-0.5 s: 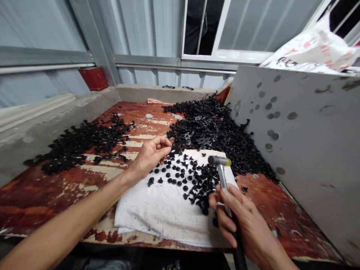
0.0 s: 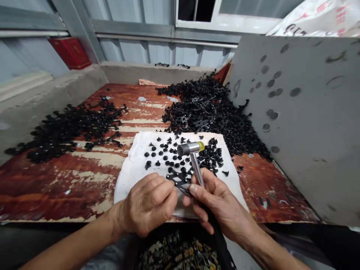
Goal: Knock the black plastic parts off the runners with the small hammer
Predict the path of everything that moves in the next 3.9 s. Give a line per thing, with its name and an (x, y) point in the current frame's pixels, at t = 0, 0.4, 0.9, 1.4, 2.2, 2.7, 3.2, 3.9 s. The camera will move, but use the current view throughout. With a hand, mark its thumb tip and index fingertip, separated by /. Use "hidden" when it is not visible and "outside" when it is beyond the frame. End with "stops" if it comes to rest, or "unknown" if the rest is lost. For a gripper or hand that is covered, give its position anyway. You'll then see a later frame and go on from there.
small hammer with yellow tip: (201, 184) (187, 194) (181, 190) (181, 189) (180, 188) stops
black plastic cross-shaped runner: (181, 185) (164, 187) (137, 177) (142, 175) (130, 181) stops
left hand: (168, 207)/(180, 203) (169, 185)/(167, 190) (142, 169)/(134, 178) (145, 163)/(140, 175) (137, 173)/(129, 183) (137, 174)/(129, 182) stops
right hand: (189, 181)/(194, 187) (171, 196)/(176, 199) (171, 191)/(178, 197) (170, 192)/(178, 196) stops

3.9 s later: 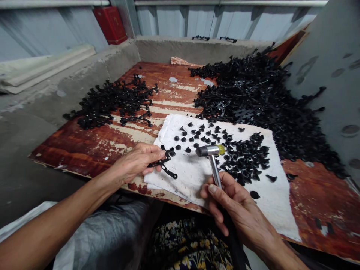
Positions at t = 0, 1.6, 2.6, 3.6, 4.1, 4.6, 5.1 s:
small hammer with yellow tip: (217, 180) hidden (188, 157) (207, 162) (208, 163) (208, 163) (196, 148)
black plastic cross-shaped runner: (164, 162) (164, 163) (170, 174) (166, 145) stops
left hand: (171, 155)/(162, 162) (166, 156)/(161, 162) (172, 157)/(167, 166) (171, 143)/(166, 145) (171, 144)/(167, 145) (171, 143)/(167, 144) (172, 143)/(168, 142)

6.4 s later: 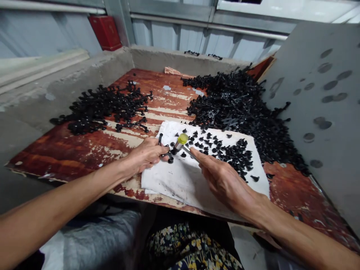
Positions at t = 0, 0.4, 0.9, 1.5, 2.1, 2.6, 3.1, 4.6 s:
small hammer with yellow tip: (191, 153) (203, 171) (215, 184) (213, 186) (213, 185) (215, 168) (211, 161) (199, 156)
black plastic cross-shaped runner: (166, 151) (166, 161) (176, 169) (177, 170) (176, 170) (175, 170) (174, 168) (172, 169)
left hand: (169, 147)/(165, 149) (170, 153)/(164, 159) (181, 161)/(176, 166) (183, 163)/(178, 168) (182, 164)/(174, 168) (182, 165)/(174, 166) (178, 164)/(174, 166) (175, 165)/(172, 166)
right hand: (207, 169)/(190, 147) (215, 184)/(199, 159) (214, 187)/(204, 172) (214, 189)/(204, 171) (215, 188)/(203, 172) (221, 178)/(206, 155) (220, 175)/(205, 152) (220, 178)/(204, 150)

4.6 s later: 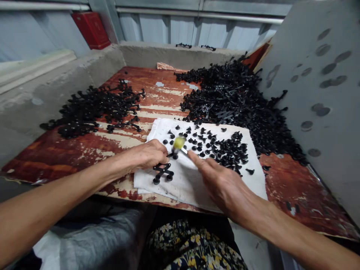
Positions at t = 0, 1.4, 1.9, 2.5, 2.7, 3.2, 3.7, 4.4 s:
small hammer with yellow tip: (188, 154) (211, 160) (214, 169) (220, 175) (220, 175) (219, 175) (220, 164) (211, 150)
black plastic cross-shaped runner: (163, 169) (181, 165) (182, 166) (180, 162) (180, 163) (180, 163) (176, 161) (173, 159)
left hand: (166, 164)/(163, 165) (175, 161)/(164, 170) (186, 157)/(181, 167) (188, 155)/(179, 165) (189, 155)/(179, 165) (186, 155)/(177, 166) (186, 157)/(173, 161) (185, 159)/(170, 160)
right hand: (211, 176)/(192, 147) (197, 162)/(203, 170) (207, 170)/(204, 179) (214, 178)/(208, 185) (214, 177)/(208, 185) (213, 177)/(208, 185) (223, 171)/(210, 149) (225, 172)/(208, 143)

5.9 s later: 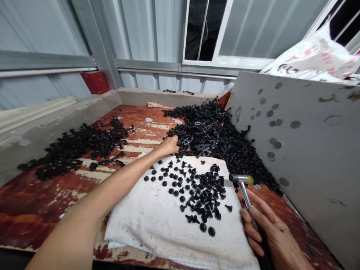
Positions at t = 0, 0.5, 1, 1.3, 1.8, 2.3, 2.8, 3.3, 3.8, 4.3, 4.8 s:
small hammer with yellow tip: (249, 207) (244, 203) (188, 199) (177, 200) (173, 202) (173, 209) (172, 208) (171, 197) (156, 178) (160, 173) (154, 177)
black plastic cross-shaped runner: hidden (183, 158) (167, 212) (152, 211) (132, 182) (135, 180) (136, 177) (138, 177) (138, 176) (136, 177) (135, 178)
left hand: (178, 150)/(178, 146) (180, 158)/(175, 155) (168, 213)/(165, 209) (159, 203)/(157, 207) (139, 181)/(131, 180) (138, 177)/(133, 178) (140, 175)/(133, 175) (142, 177)/(134, 173) (140, 176)/(136, 171) (140, 177)/(135, 174) (140, 176)/(133, 174)
right hand: (247, 203)/(243, 190) (232, 196)/(231, 196) (174, 201)/(181, 206) (166, 205)/(170, 211) (162, 205)/(165, 207) (162, 215)/(167, 218) (163, 215)/(167, 217) (168, 204)/(165, 188) (167, 196)/(154, 172) (165, 192)/(152, 165) (165, 193)/(152, 170)

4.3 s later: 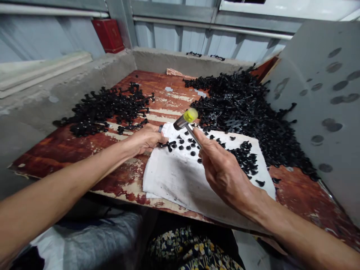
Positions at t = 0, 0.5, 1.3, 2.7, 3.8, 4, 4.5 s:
small hammer with yellow tip: (197, 140) (187, 144) (220, 178) (213, 183) (196, 146) (200, 142) (201, 140)
black plastic cross-shaped runner: (166, 143) (165, 143) (169, 151) (175, 159) stops
left hand: (170, 143)/(165, 139) (169, 143)/(163, 140) (180, 149)/(172, 148) (182, 151)/(174, 158) (176, 150)/(167, 153) stops
right hand: (202, 158)/(188, 131) (200, 160)/(185, 137) (222, 182)/(212, 162) (216, 188)/(205, 169) (212, 166)/(195, 140) (212, 164)/(196, 138) (210, 163)/(195, 139)

